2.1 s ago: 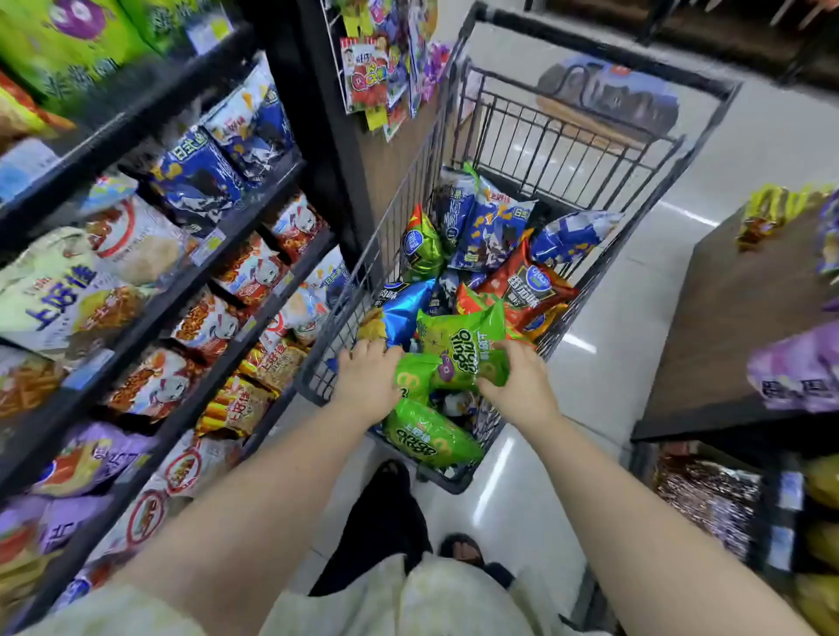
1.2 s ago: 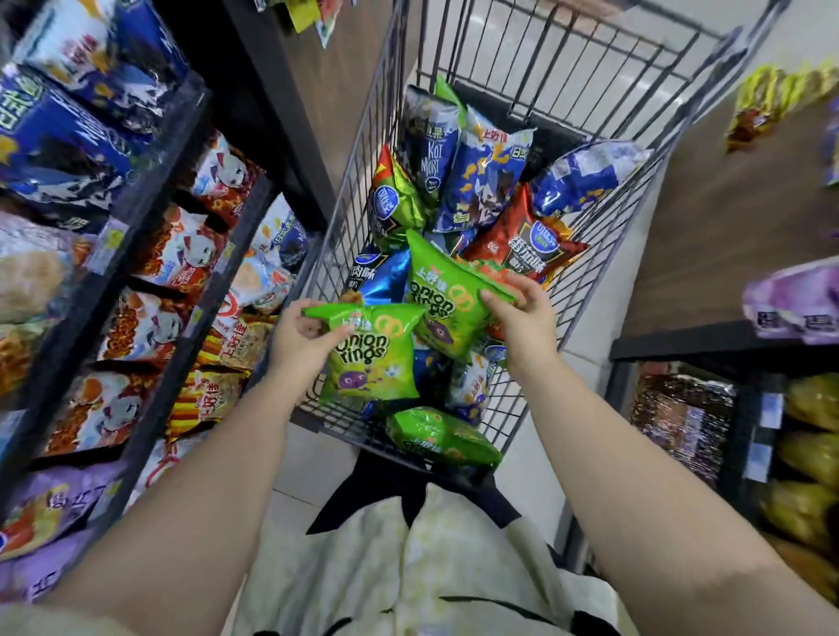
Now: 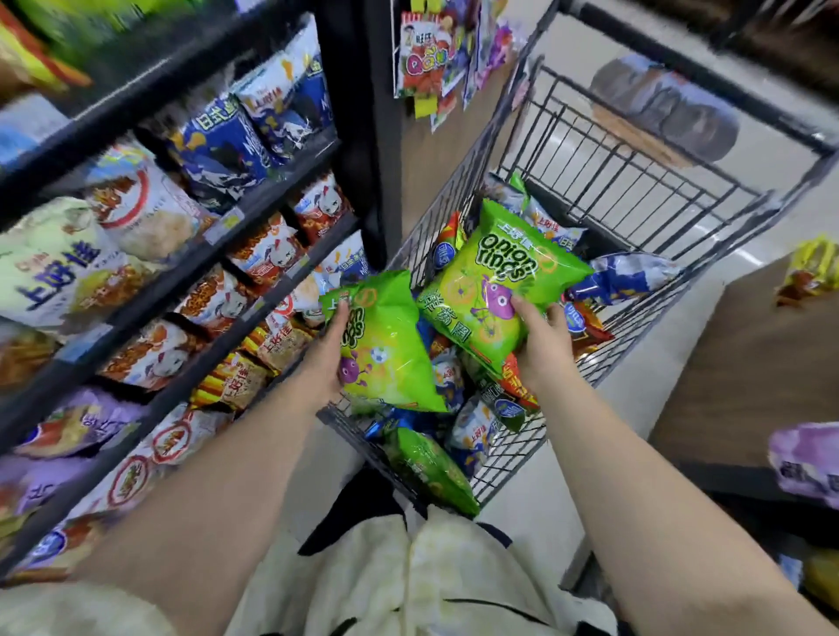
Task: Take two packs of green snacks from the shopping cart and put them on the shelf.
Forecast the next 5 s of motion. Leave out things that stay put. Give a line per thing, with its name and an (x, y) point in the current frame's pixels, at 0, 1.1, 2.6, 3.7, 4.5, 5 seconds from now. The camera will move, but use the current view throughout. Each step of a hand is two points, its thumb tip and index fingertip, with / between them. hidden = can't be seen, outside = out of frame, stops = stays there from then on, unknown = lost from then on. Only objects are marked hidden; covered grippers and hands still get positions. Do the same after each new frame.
green onion rings bag: (383, 344) outside hidden hidden hidden hidden
green onion rings bag: (499, 285) (286, 463) hidden hidden hidden hidden
left hand: (350, 299)/(370, 322) outside unknown
right hand: (505, 300)/(519, 296) (285, 454)/(287, 412) unknown

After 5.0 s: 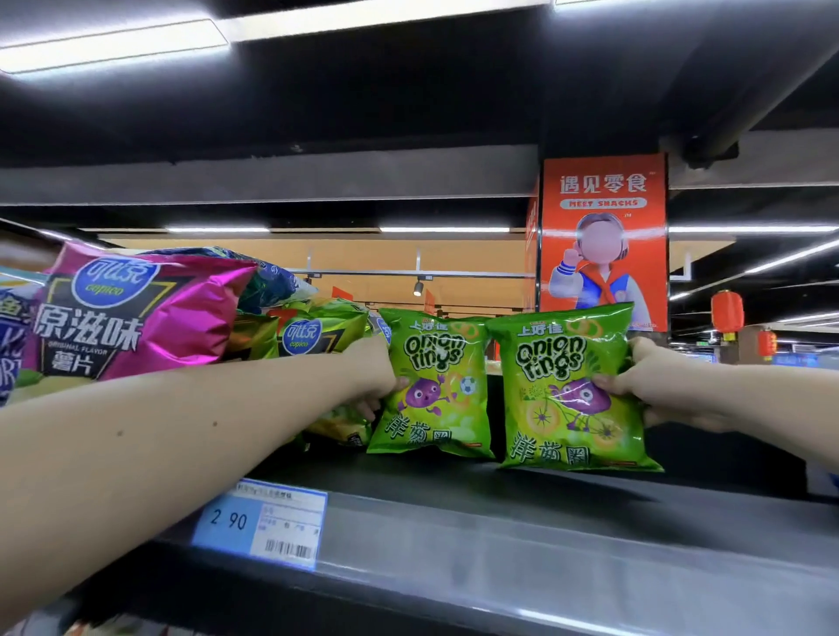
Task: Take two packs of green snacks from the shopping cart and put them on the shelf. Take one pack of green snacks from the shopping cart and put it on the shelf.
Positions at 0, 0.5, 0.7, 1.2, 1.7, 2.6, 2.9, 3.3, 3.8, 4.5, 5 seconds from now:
green onion rings bag: (433, 386) (441, 395) (436, 392) (431, 396) (437, 391) (449, 381) stops
green onion rings bag: (572, 388) (583, 388) (586, 387) (567, 364) (404, 379) (364, 390) (354, 391) (354, 382) stops
left hand: (407, 379)/(376, 351) (439, 423)/(482, 378) (426, 431)/(476, 391) (402, 410)/(459, 355) (354, 383)/(357, 300) (350, 440)/(405, 329) (392, 394)/(415, 315) (424, 357)/(431, 303) (539, 418)/(535, 347) unknown
right hand: (584, 380)/(599, 364) (592, 378)/(612, 359) (595, 378)/(612, 358) (584, 357)/(584, 340) (426, 365)/(461, 350) (399, 403)/(426, 375) (445, 390)/(461, 354) (501, 382)/(497, 329) (680, 473)/(672, 391) unknown

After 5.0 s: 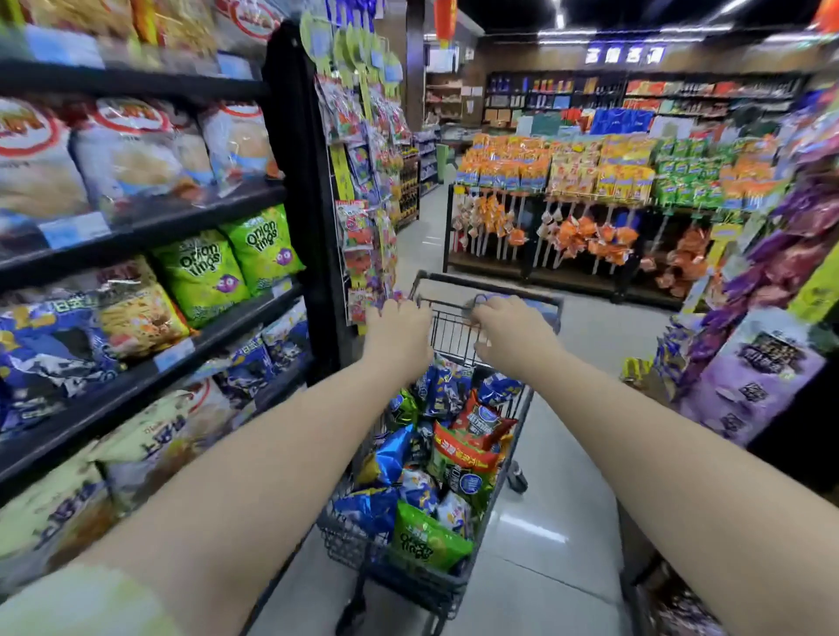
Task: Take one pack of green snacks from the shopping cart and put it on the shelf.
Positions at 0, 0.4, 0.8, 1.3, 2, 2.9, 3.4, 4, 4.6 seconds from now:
green onion rings bag: (430, 538) (430, 538) (430, 538) (419, 480) (397, 462) outside hidden hidden hidden
left hand: (423, 342)/(418, 317) (432, 454)/(427, 440) (405, 522)/(413, 501) (395, 475)/(391, 471) (366, 459)/(363, 469) unknown
right hand: (476, 339)/(477, 318) (488, 443)/(487, 425) (441, 533)/(444, 512) (445, 448)/(444, 440) (426, 459)/(403, 455) outside unknown

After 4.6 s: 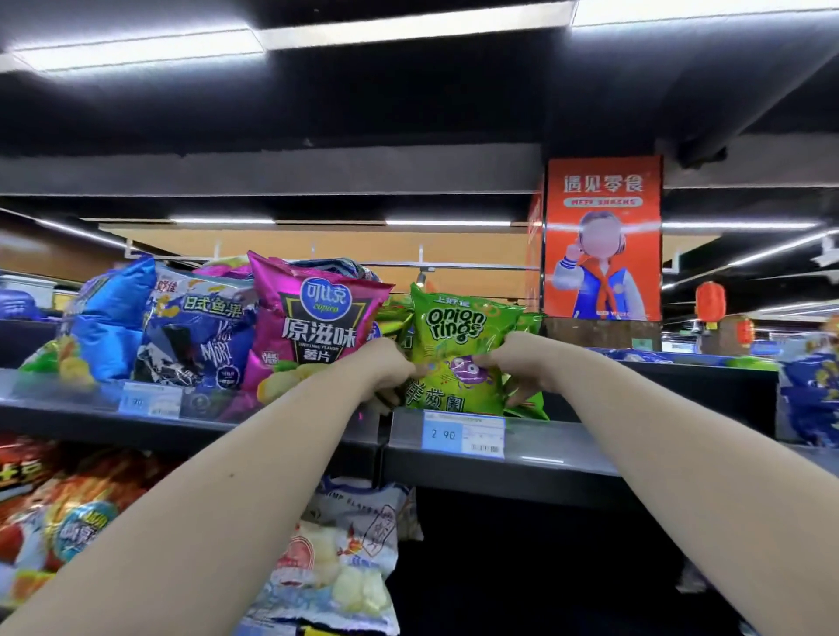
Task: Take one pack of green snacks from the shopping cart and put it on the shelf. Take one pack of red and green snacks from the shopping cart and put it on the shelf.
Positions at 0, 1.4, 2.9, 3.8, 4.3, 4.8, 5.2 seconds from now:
left hand: (435, 368)/(406, 371) (454, 346)/(460, 329) unknown
right hand: (468, 360)/(488, 367) (500, 367)/(522, 349) unknown

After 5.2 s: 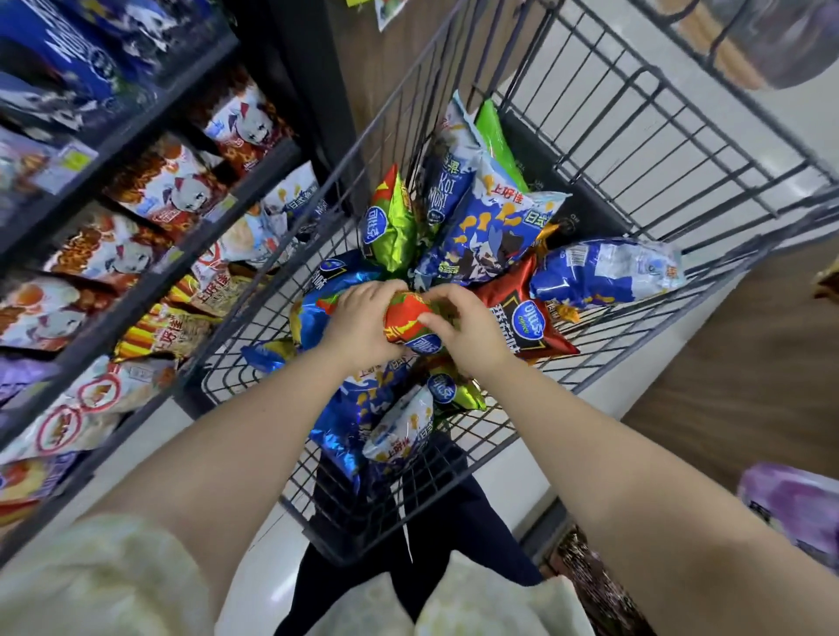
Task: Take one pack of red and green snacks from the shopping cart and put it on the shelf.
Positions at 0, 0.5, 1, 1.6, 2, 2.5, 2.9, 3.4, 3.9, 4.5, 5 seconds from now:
red and green cucumber chips bag: (400, 321) (382, 293) (241, 304) hidden hidden hidden hidden hidden hidden hidden hidden
left hand: (410, 354)/(404, 288) (391, 295)/(351, 271) (217, 381)/(182, 333) unknown
right hand: (420, 316)/(424, 297) (397, 355)/(413, 300) (272, 378)/(292, 293) unknown

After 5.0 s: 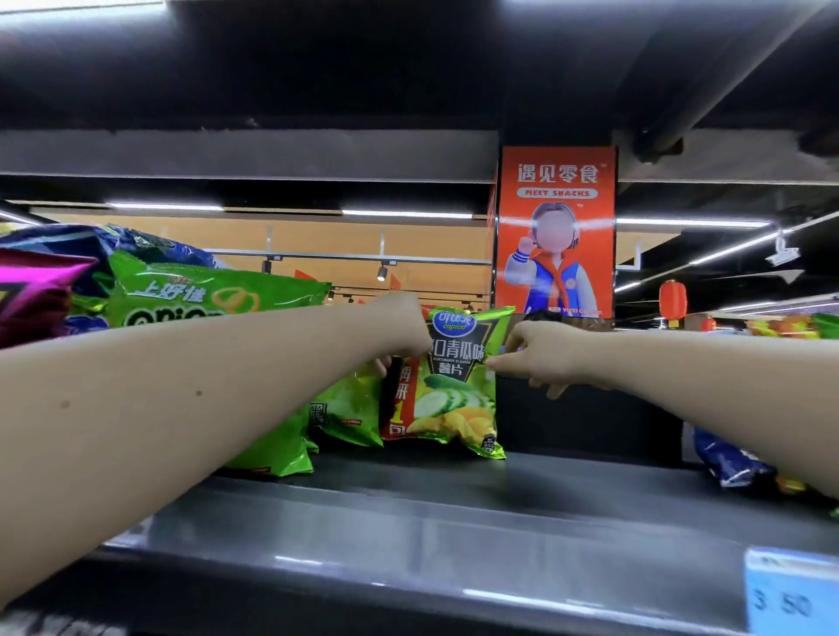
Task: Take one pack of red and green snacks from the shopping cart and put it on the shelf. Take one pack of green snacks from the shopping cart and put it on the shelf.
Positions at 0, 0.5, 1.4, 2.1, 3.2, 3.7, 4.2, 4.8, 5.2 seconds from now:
left hand: (423, 344)/(402, 342) (474, 348)/(483, 330) unknown
right hand: (484, 360)/(507, 357) (546, 373)/(546, 336) unknown

